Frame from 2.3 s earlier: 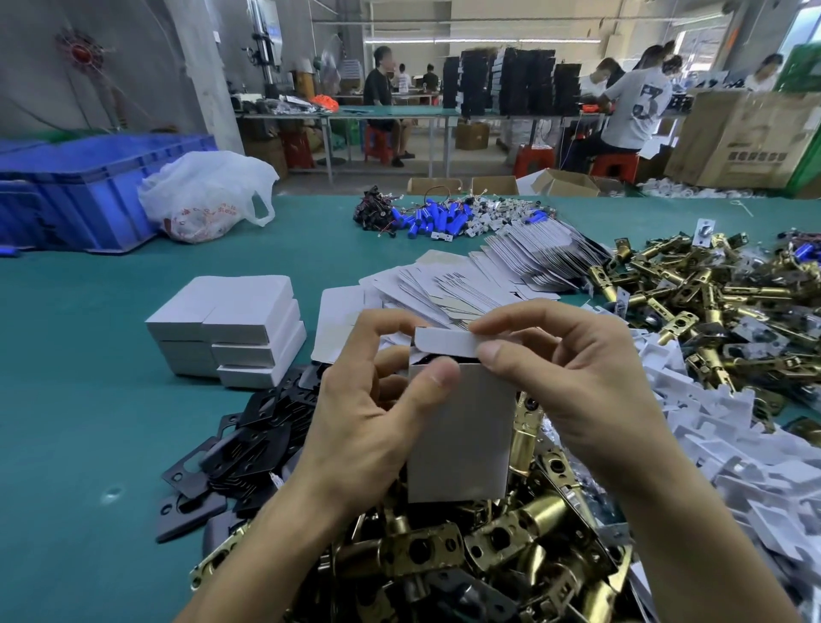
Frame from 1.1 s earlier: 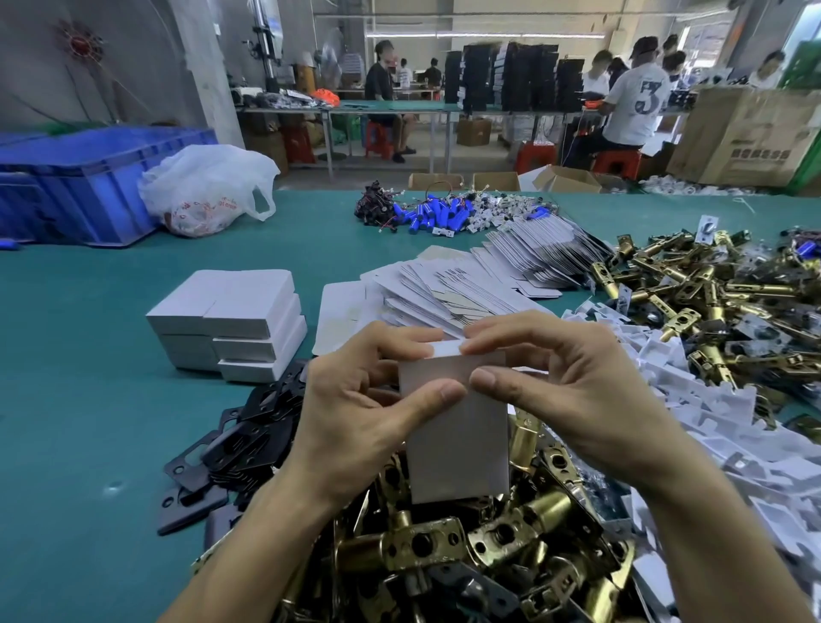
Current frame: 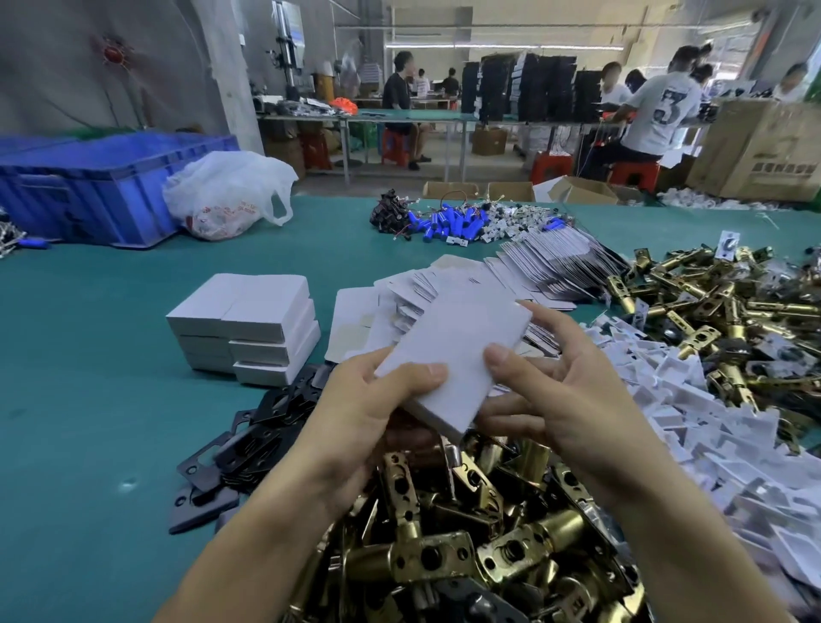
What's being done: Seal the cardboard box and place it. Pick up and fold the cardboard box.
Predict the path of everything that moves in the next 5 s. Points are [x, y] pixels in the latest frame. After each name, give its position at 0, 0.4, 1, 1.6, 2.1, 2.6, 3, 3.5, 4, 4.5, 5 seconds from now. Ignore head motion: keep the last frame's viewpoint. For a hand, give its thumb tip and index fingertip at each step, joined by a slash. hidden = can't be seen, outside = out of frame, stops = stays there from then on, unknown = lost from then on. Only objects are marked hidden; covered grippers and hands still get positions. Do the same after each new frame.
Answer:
small white cardboard box: [454, 357] [315, 300] [263, 286] [254, 291] stops
small white cardboard box: hidden hidden hidden hidden hidden [456, 317] [411, 337] [399, 388] [417, 369] [404, 371] [455, 389]
left hand: [453, 387]/[452, 371] [293, 288]/[286, 305] [237, 277]/[220, 294] [347, 312]/[343, 313] [411, 351]/[404, 355] [425, 367]/[420, 371] [388, 306]/[413, 331] [411, 322]/[451, 364] [404, 310]/[476, 332] [376, 302]/[458, 345] [486, 348]/[448, 310]
right hand: [490, 361]/[506, 302] [487, 368]/[488, 347] [510, 367]/[508, 373] [509, 372]/[510, 374] [500, 358]/[507, 358] [510, 322]/[510, 342] [466, 343]/[461, 360] [430, 439]/[437, 405] [426, 449]/[404, 374] [451, 416]/[415, 391] [459, 404]/[445, 342]

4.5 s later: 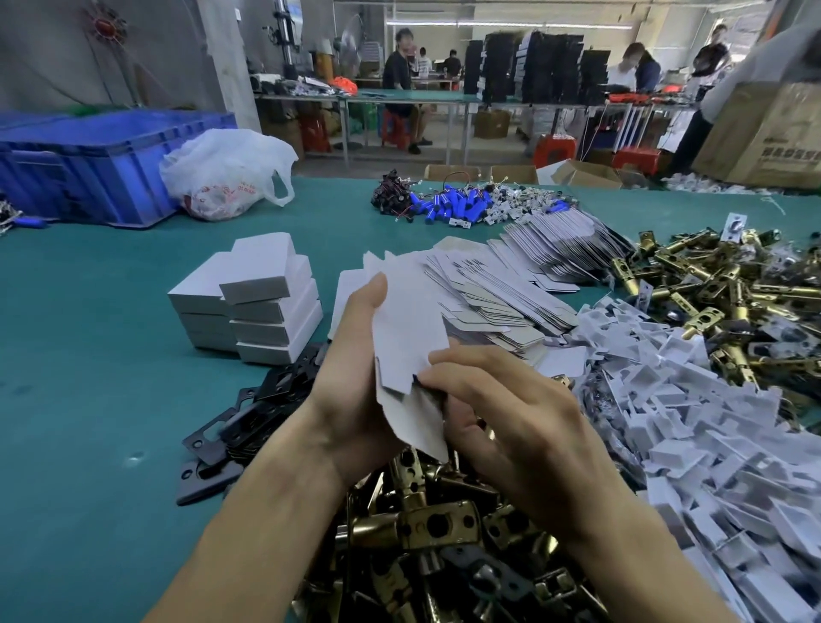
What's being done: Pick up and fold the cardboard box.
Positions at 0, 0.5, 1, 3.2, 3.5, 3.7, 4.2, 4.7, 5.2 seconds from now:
small white cardboard box: [410, 344] [463, 362] [423, 341] [471, 363] [470, 360] [475, 368] [464, 378] [470, 384] [474, 386]
left hand: [383, 275]/[465, 319] [496, 319]/[454, 286] [450, 302]/[379, 243] [509, 414]/[485, 286] [501, 402]/[482, 263] [498, 426]/[494, 278] [489, 428]/[464, 288] [495, 430]/[482, 265] [497, 436]/[497, 264]
right hand: [458, 389]/[423, 363] [467, 376]/[452, 315] [454, 402]/[440, 314] unknown

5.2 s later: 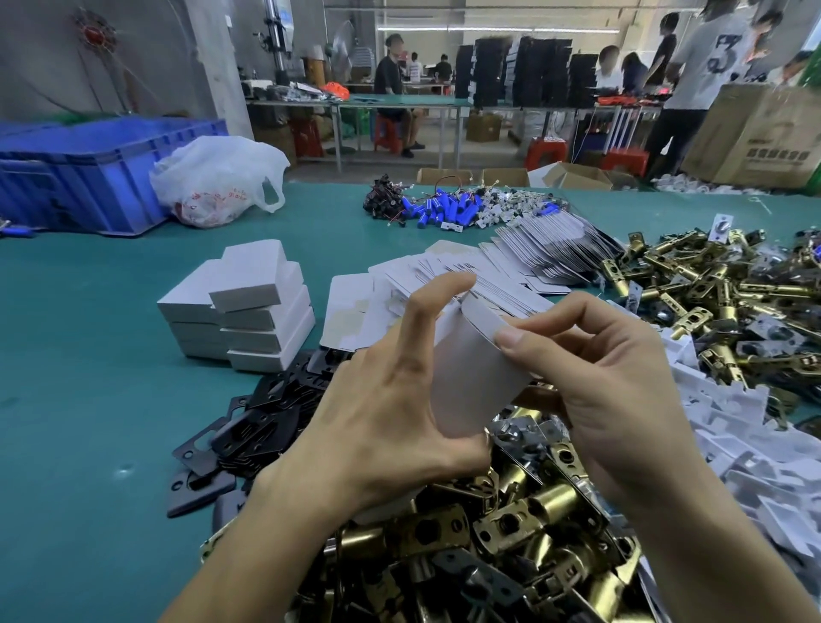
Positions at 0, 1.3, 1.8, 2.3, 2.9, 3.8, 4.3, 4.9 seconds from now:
small white cardboard box: [462, 392] [484, 403] [461, 384] [445, 379] [439, 404] [432, 406] [431, 406] [429, 398]
left hand: [487, 441]/[483, 270] [501, 467]/[515, 294] [496, 430]/[476, 281] [480, 429]/[463, 268] [486, 448]/[481, 296] [482, 440]/[480, 314] [481, 437]/[488, 321] [492, 382]/[470, 292]
right hand: [504, 338]/[525, 350] [505, 336]/[532, 357] [526, 341]/[498, 305] [543, 334]/[523, 314] [543, 337]/[520, 305] [517, 347]/[498, 334] [518, 359]/[503, 347] [474, 341]/[471, 302]

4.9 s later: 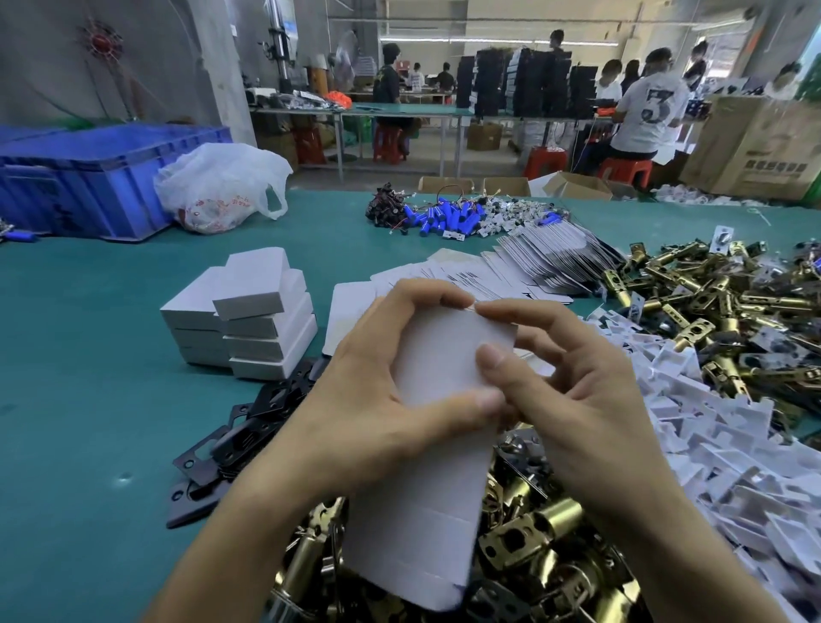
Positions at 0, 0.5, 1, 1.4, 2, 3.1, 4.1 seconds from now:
small white cardboard box: [436, 411] [432, 422] [393, 361] [435, 353] [468, 369] [433, 352] [447, 352]
left hand: [500, 396]/[477, 304] [454, 323]/[445, 326] [331, 271]/[318, 272] [454, 341]/[407, 304] [507, 472]/[475, 319] [453, 414]/[424, 320] [449, 414]/[435, 305]
right hand: [481, 354]/[478, 314] [464, 370]/[458, 322] [427, 431]/[434, 337] [488, 354]/[457, 358] [506, 395]/[496, 345] [525, 392]/[556, 393] [562, 289]/[645, 255]

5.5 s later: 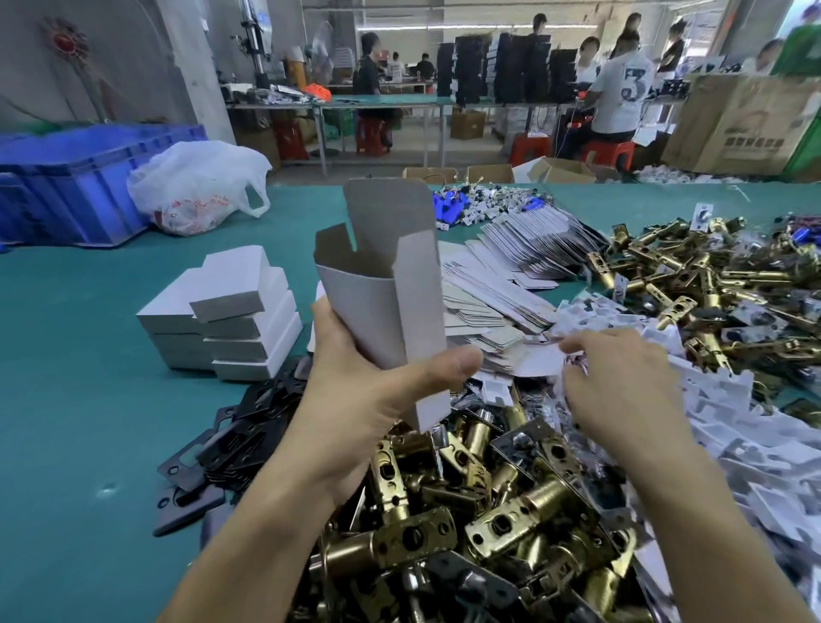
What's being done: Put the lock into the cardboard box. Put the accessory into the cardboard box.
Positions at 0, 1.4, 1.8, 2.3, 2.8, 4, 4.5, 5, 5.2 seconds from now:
small white cardboard box: [382, 315] [472, 378] [472, 394] [476, 388] [475, 385] [445, 402] [433, 405] [423, 407] [435, 409]
brass door latch: hidden hidden hidden hidden hidden [462, 360] [440, 360] [420, 360] [436, 362]
white plastic strike insert: hidden [580, 278] [561, 337] [551, 337] [545, 335] [488, 330] [448, 342] [455, 319] hidden
left hand: [475, 383]/[391, 292] [473, 415]/[443, 352] [471, 451]/[458, 359] [498, 475]/[493, 365] [496, 477]/[487, 368] [471, 492]/[494, 390] unknown
right hand: [575, 367]/[561, 345] [555, 317]/[605, 229] [548, 355]/[531, 346] [533, 340]/[503, 321] [538, 343]/[541, 309] [482, 331]/[466, 288] [429, 355]/[406, 316] [430, 342]/[427, 312] [457, 335]/[452, 335]

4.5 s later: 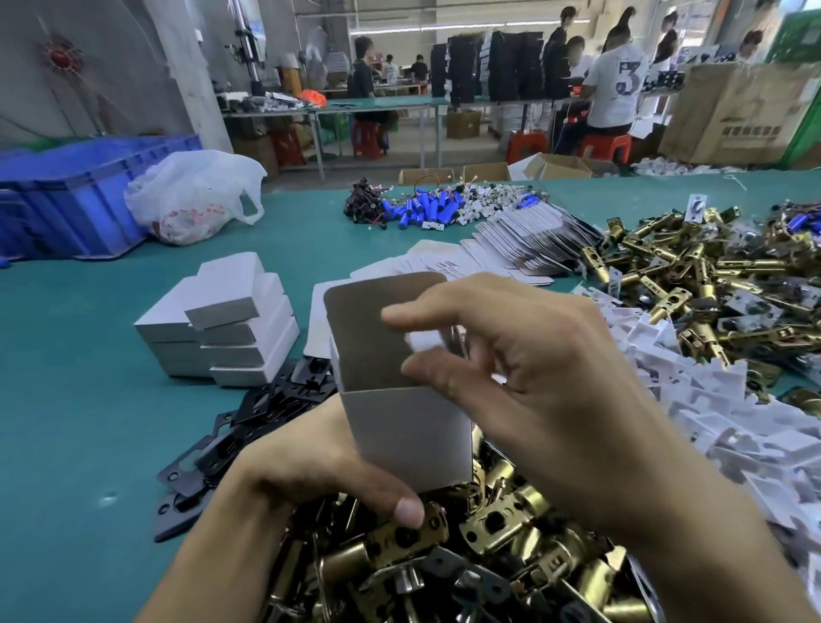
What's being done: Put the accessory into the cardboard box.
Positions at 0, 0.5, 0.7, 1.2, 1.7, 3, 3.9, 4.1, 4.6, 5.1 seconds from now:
small white cardboard box: [422, 403] [413, 406] [424, 407] [422, 400] [320, 337] [305, 333] [402, 377] [416, 393] [413, 402] [405, 396]
brass door latch: [428, 359] [410, 360] [423, 360] hidden hidden hidden hidden hidden hidden hidden
white plastic strike insert: [430, 340] [436, 317] hidden hidden hidden hidden hidden hidden hidden hidden
black metal strike plate: hidden hidden hidden hidden hidden hidden [489, 260] [497, 232] [378, 329] [383, 326]
right hand: [411, 353]/[387, 316] [412, 341]/[408, 311] [439, 333]/[435, 333] [476, 304]/[456, 333] [489, 373]/[470, 375] [369, 392]/[355, 377] [508, 251]/[498, 243] [541, 207]/[515, 201] [386, 294]/[367, 284] [394, 302]/[385, 310]

